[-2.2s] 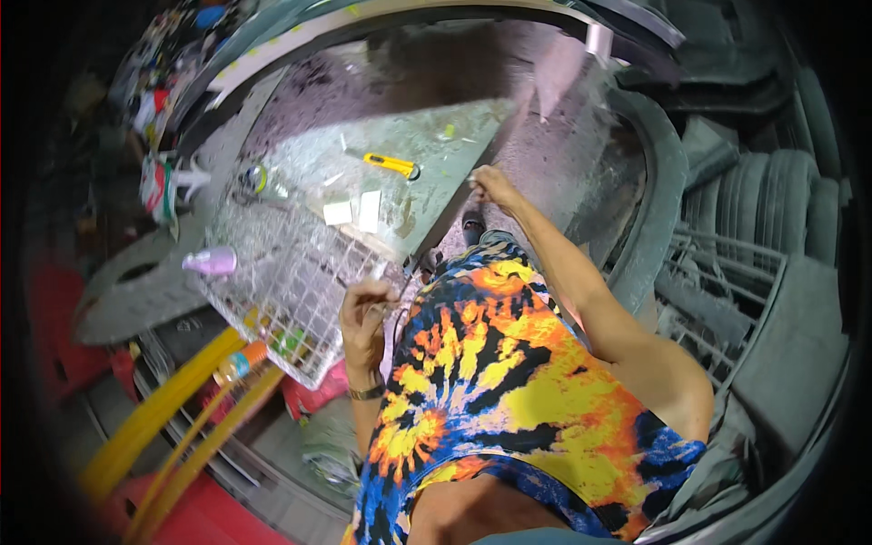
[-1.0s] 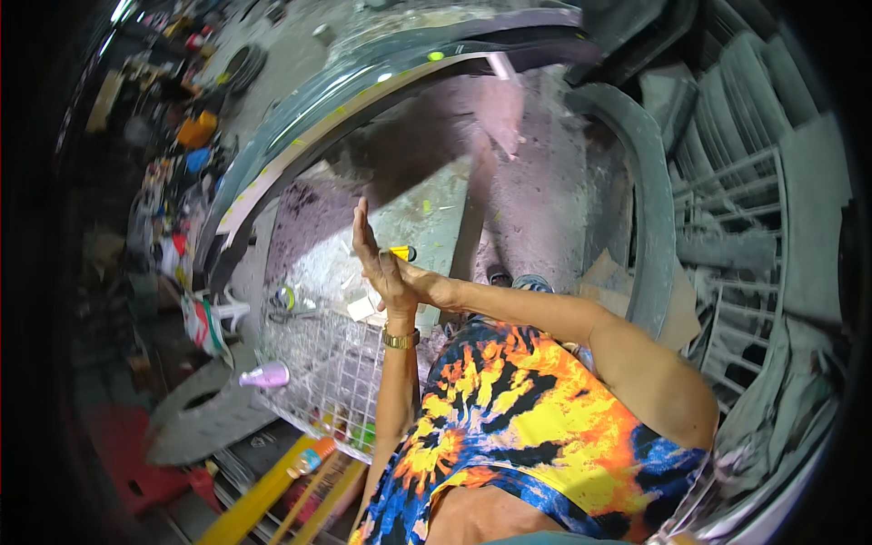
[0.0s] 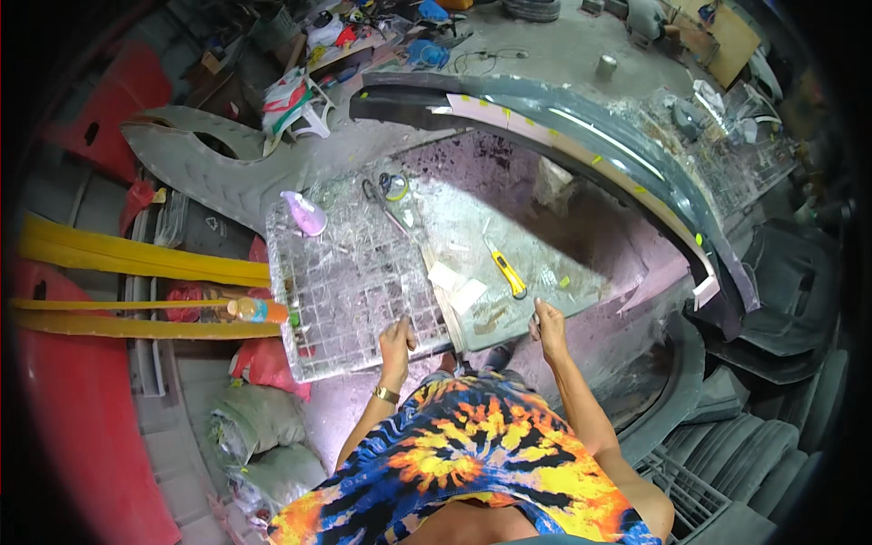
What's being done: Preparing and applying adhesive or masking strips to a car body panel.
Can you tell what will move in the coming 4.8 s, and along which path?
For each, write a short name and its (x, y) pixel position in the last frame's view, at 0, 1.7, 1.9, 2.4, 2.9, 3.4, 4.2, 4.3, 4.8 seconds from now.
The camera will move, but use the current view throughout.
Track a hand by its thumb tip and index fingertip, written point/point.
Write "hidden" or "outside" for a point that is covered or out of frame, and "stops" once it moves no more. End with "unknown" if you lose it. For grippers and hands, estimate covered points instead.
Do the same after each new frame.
folded white and brown cardboard piece: (467, 294) (467, 294) (493, 281) (499, 293) (488, 300) (484, 296) (472, 300) (478, 301) (479, 295)
left hand: (409, 319)/(414, 331) (486, 301)/(475, 283) (492, 296)/(484, 273) (494, 303)/(491, 277) (470, 299)/(473, 281) (462, 308)/(465, 289) (458, 308)/(461, 294) (459, 308)/(462, 298) (458, 300)/(463, 293)
right hand: (533, 304)/(533, 318) (531, 316)/(530, 316) (531, 309)/(528, 309) (499, 307)/(492, 297) (483, 315)/(476, 306) (475, 308)/(469, 299) stops

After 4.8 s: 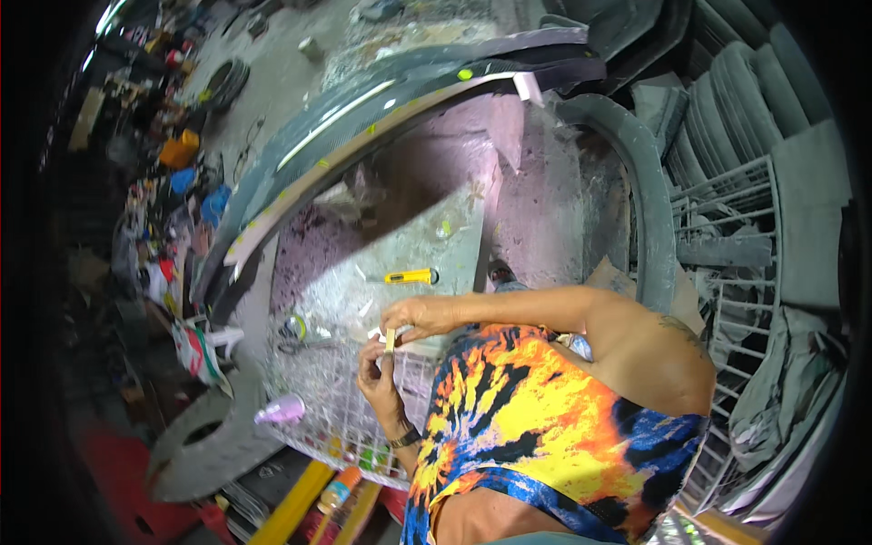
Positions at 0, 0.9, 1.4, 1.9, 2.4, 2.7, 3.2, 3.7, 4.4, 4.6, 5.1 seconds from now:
folded white and brown cardboard piece: (390, 339) (293, 318) (263, 285) (257, 275) (276, 308) (296, 353) (305, 379) (316, 390) (341, 404) (356, 407) (356, 391)
small thin blade: hidden (375, 330) (428, 316) (440, 309) (312, 298) hidden hidden hidden hidden hidden hidden
left hand: (390, 355)/(385, 349) (301, 322)/(300, 320) (267, 287)/(266, 291) (262, 284)/(258, 286) (281, 321)/(273, 323) (322, 364)/(307, 357) (301, 392)/(295, 387) (311, 397)/(305, 395) (318, 400)/(309, 394) (335, 396)/(327, 392) (336, 395)/(325, 390)
right hand: (403, 346)/(393, 343) (383, 332)/(380, 329) (430, 316)/(432, 315) (440, 313)/(445, 308) (320, 311)/(316, 297) (293, 352)/(275, 345) (313, 370)/(305, 367) (325, 378)/(320, 373) (321, 394)/(331, 387) (331, 389)/(346, 393) (334, 382)/(349, 397)

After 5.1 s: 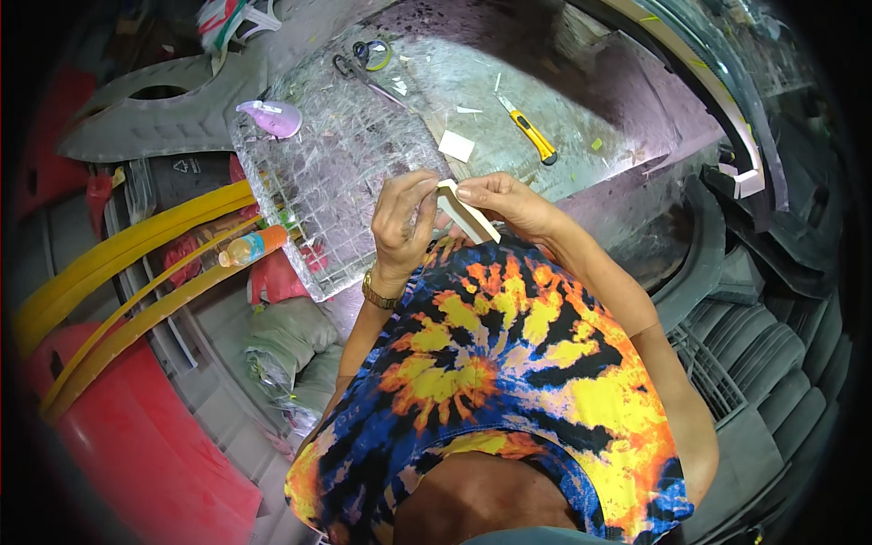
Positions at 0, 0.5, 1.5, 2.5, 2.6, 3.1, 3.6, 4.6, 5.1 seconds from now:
folded white and brown cardboard piece: (466, 214) (454, 192) (452, 192) (483, 185) (480, 189) (484, 178) (485, 177) (464, 153) (478, 183)
left hand: (432, 192)/(435, 181) (447, 195)/(449, 182) (446, 192)/(449, 182) (451, 167)/(451, 158) (456, 165)/(455, 156) (461, 159)/(454, 148) (459, 154)/(455, 151) (436, 151)/(416, 116) (460, 183)/(462, 173)
right hand: (462, 188)/(444, 207) (460, 200)/(470, 212) (463, 199)/(468, 205) (490, 191)/(491, 203) (490, 193)/(498, 200) (497, 182)/(505, 193) (490, 187)/(502, 191) (480, 178)/(477, 181) (487, 193)/(496, 193)

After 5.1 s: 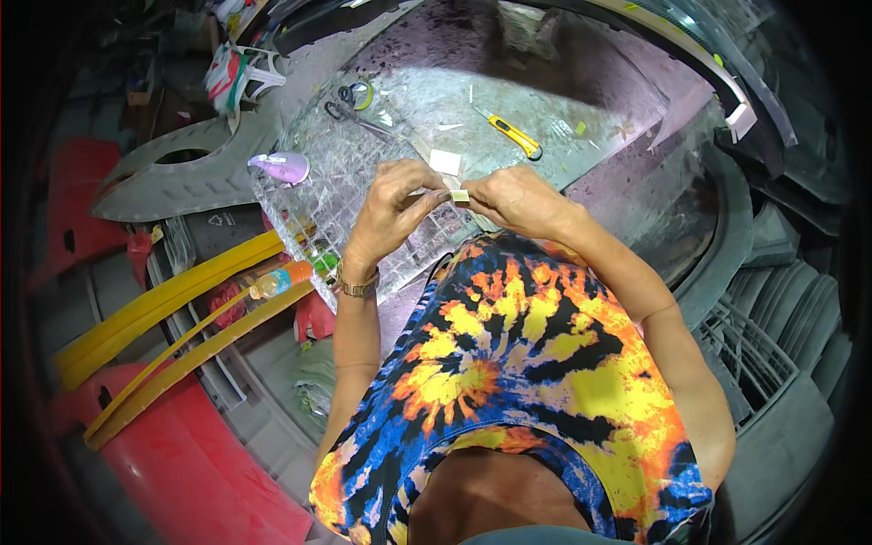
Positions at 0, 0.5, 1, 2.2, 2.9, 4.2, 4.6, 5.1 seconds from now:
folded white and brown cardboard piece: (459, 196) (456, 150) (419, 161) (449, 272) (428, 274) (428, 9) outside outside
left hand: (440, 200)/(440, 190) (409, 192)/(409, 167) (411, 184)/(404, 178) (450, 284)/(443, 292) (423, 280)/(413, 292) (424, 30)/(421, 35) outside/(418, 3) outside
right hand: (470, 204)/(481, 202) (475, 172)/(468, 190) (496, 180)/(510, 190) (460, 220)/(476, 225) (445, 202)/(453, 212) (521, 123)/(524, 116) (521, 129)/(526, 123) (513, 126)/(523, 120)

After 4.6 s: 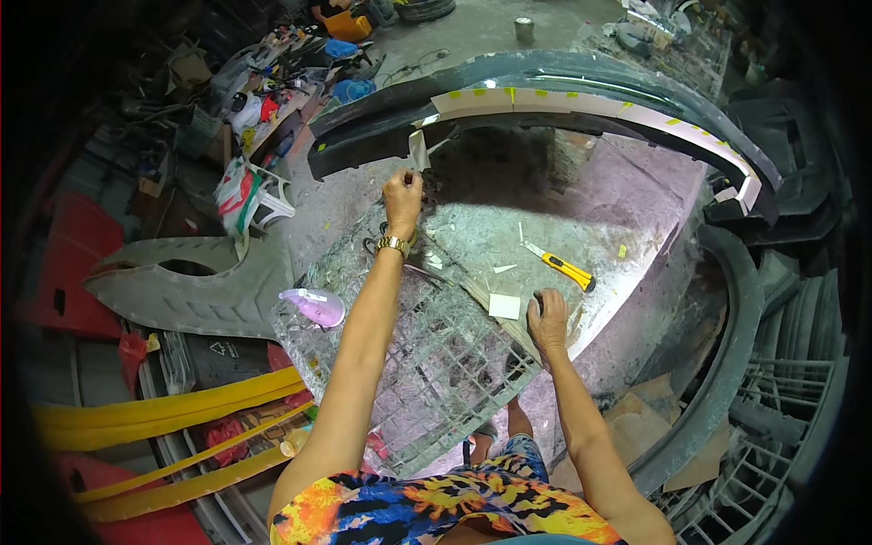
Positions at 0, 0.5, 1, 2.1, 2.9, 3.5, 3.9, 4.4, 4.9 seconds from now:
folded white and brown cardboard piece: (418, 150) (409, 142) (411, 138) (426, 143) (472, 267) (389, 471) (379, 486) (373, 462) (368, 460)
left hand: (419, 171)/(419, 177) (410, 162)/(410, 170) (410, 161)/(409, 167) (423, 164)/(424, 172) (454, 296)/(446, 297) (372, 458)/(368, 446) (355, 475)/(354, 468) (350, 451)/(337, 426) (345, 455)/(327, 422)
right hand: (535, 302)/(540, 294) (527, 301)/(536, 293) (523, 300)/(533, 290) (536, 303)/(543, 294) (477, 295)/(483, 283) (391, 476)/(406, 469) (385, 485)/(396, 482) (376, 474)/(394, 468) (376, 466)/(387, 461)

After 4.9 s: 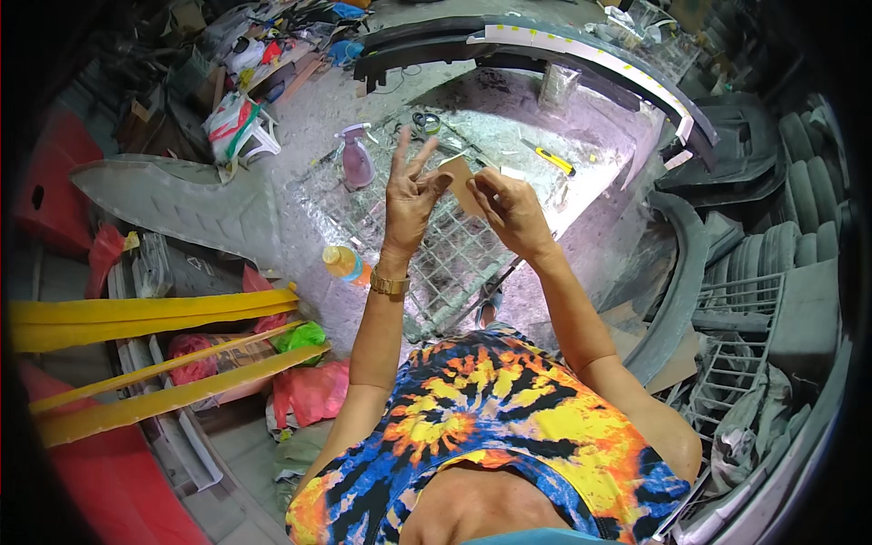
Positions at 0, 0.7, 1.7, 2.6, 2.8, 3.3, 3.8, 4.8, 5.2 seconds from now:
folded white and brown cardboard piece: (462, 184) (444, 190) (446, 83) (466, 75) (464, 72) (464, 72) (465, 67) (448, 63) (471, 102)
left hand: (444, 175)/(433, 144) (437, 205)/(443, 199) (451, 93)/(445, 99) (469, 90)/(465, 89) (467, 84)/(465, 85) (463, 83)/(460, 82) (465, 78)/(462, 78) (456, 76)/(448, 72) (474, 117)/(471, 114)
right hand: (470, 187)/(476, 188) (465, 196)/(467, 198) (517, 151)/(517, 152) (471, 75)/(469, 78) (470, 71)/(469, 74) (501, 80)/(499, 83) (505, 142)/(506, 143) (494, 147)/(500, 144) (495, 144)/(501, 143)

